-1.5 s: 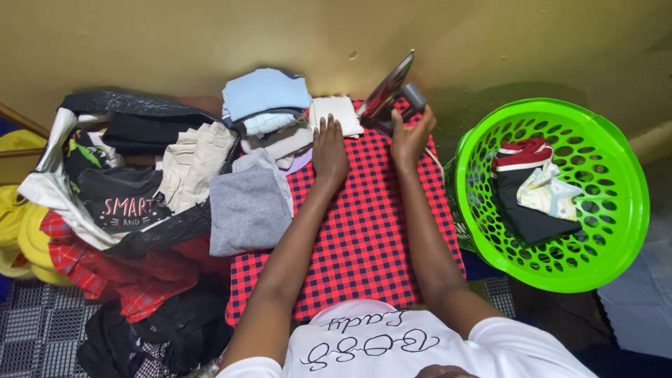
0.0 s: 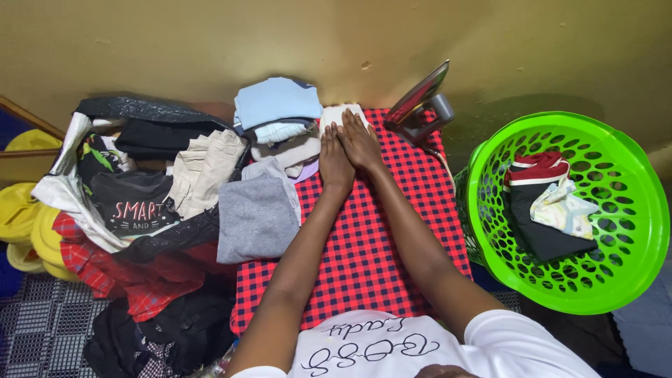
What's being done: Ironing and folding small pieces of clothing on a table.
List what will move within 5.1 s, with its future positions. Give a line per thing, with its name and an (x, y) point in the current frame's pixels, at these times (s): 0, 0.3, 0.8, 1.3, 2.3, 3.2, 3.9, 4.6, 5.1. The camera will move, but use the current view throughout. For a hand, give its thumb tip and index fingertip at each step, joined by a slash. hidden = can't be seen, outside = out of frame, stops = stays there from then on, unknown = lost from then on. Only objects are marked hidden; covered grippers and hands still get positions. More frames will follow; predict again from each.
light blue folded garment: (277, 102) (277, 102) (256, 115) (242, 108) (354, 186) (364, 208) (370, 208) (370, 211) (370, 200)
left hand: (347, 151)/(338, 125) (346, 158)/(338, 136) (284, 157)/(268, 148) (283, 146)/(282, 140) (331, 189)/(331, 177) (363, 209)/(354, 182) (357, 198)/(338, 182) (366, 193)/(371, 193) (351, 203)/(343, 195)
right hand: (339, 130)/(345, 111) (344, 128)/(345, 117) (279, 131)/(280, 107) (266, 119)/(250, 102) (378, 186)/(377, 179) (367, 204)/(385, 182) (384, 211)/(414, 199) (390, 181)/(380, 180) (395, 194)/(403, 183)

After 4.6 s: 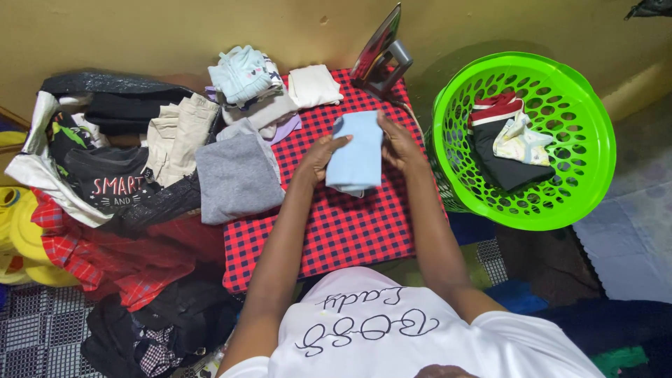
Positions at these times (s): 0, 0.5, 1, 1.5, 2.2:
left hand: (350, 137)/(354, 139) (336, 152)/(328, 147) (348, 146)/(339, 125) (334, 143)/(314, 129) (328, 133)/(321, 128)
right hand: (371, 118)/(362, 122) (377, 140)/(384, 130) (346, 148)/(352, 129) (372, 134)/(383, 120) (377, 133)/(382, 128)

